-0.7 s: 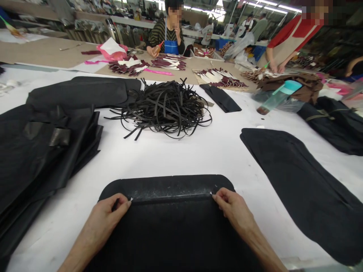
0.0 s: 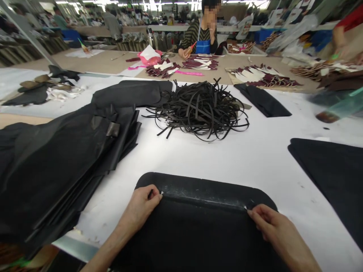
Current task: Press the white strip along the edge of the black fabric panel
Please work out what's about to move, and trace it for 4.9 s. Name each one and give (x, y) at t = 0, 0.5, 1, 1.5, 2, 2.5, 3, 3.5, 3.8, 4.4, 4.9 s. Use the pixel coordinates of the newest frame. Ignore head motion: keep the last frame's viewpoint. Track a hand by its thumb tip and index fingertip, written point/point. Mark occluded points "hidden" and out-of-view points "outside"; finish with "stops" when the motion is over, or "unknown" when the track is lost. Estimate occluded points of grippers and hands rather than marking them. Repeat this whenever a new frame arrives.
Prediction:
thin black strip: hidden hidden hidden hidden hidden hidden hidden (188, 233) (195, 237) (207, 200) (207, 196)
left hand: (162, 194)/(157, 202) (158, 195)/(156, 202) (158, 196)/(156, 202) (157, 193)/(151, 200) (187, 229)/(207, 220) (164, 226)/(186, 213) (146, 213)/(161, 204) (200, 256)/(203, 255) (204, 254)/(199, 259) (164, 192)/(165, 199) (162, 186)/(161, 192)
right hand: (249, 210)/(256, 225) (248, 211)/(255, 224) (247, 211)/(256, 224) (253, 212)/(259, 219) (215, 224)/(203, 208) (242, 233)/(225, 212) (260, 233)/(251, 219) (212, 250)/(203, 221) (204, 233)/(199, 239) (254, 208)/(256, 218) (251, 204)/(252, 211)

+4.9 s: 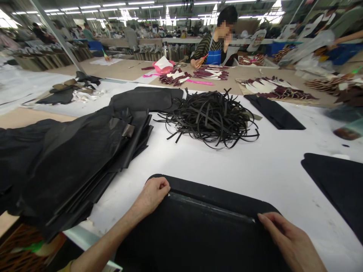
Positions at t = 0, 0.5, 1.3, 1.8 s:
left hand: (169, 188)/(169, 193) (169, 189)/(168, 194) (168, 193)/(173, 193) (170, 203)/(190, 195)

